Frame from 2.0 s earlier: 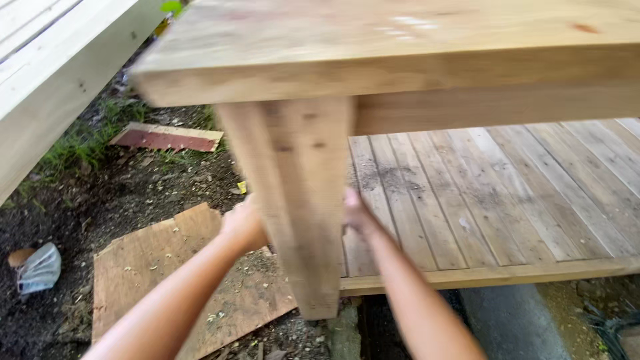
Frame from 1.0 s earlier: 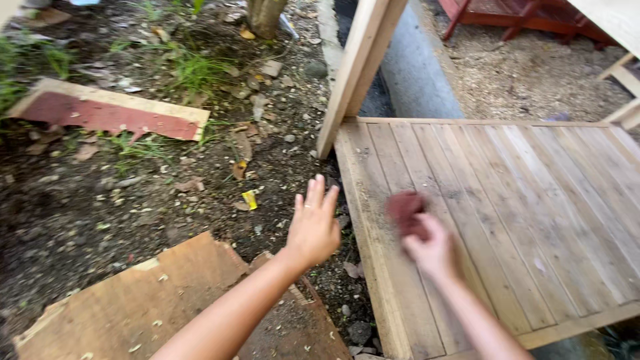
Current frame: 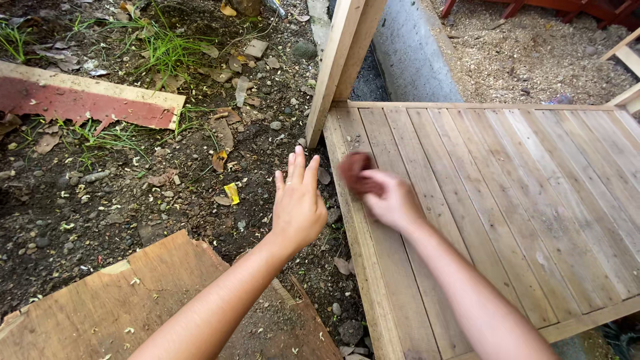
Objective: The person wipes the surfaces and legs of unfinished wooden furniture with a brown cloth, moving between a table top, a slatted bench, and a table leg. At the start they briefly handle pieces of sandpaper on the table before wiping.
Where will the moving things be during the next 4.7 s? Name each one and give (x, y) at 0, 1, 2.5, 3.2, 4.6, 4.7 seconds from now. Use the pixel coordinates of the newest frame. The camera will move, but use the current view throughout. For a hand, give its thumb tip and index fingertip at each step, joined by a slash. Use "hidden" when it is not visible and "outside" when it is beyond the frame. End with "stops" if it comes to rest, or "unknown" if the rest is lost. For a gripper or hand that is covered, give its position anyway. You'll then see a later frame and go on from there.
brown cloth: (357, 174) (385, 321) (355, 251) (329, 248) (444, 156) (394, 124)
left hand: (314, 189)/(313, 151) (386, 342)/(380, 302) (358, 257)/(370, 225) (341, 249)/(330, 216) (286, 193)/(274, 160) (290, 190)/(274, 156)
right hand: (370, 192)/(365, 170) (436, 235)/(431, 229) (407, 238)/(401, 228) (327, 264)/(357, 229) (433, 151)/(448, 137) (377, 135)/(383, 116)

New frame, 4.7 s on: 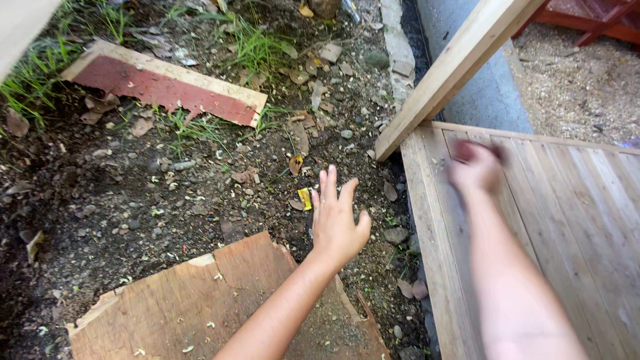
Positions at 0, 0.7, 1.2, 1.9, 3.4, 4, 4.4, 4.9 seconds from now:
brown cloth: (474, 153) (374, 182) (394, 219) (413, 202) (451, 296) outside outside outside
left hand: (365, 209)/(353, 173) (369, 200)/(353, 162) (362, 200)/(345, 162) (377, 204)/(365, 162) (526, 294)/(445, 190) outside outside/(512, 330) (371, 352)/(364, 326)
right hand: (453, 162)/(462, 142) (383, 187)/(378, 171) (390, 210)/(383, 201) (396, 218)/(400, 211) (472, 342)/(474, 265) outside/(579, 329) outside outside

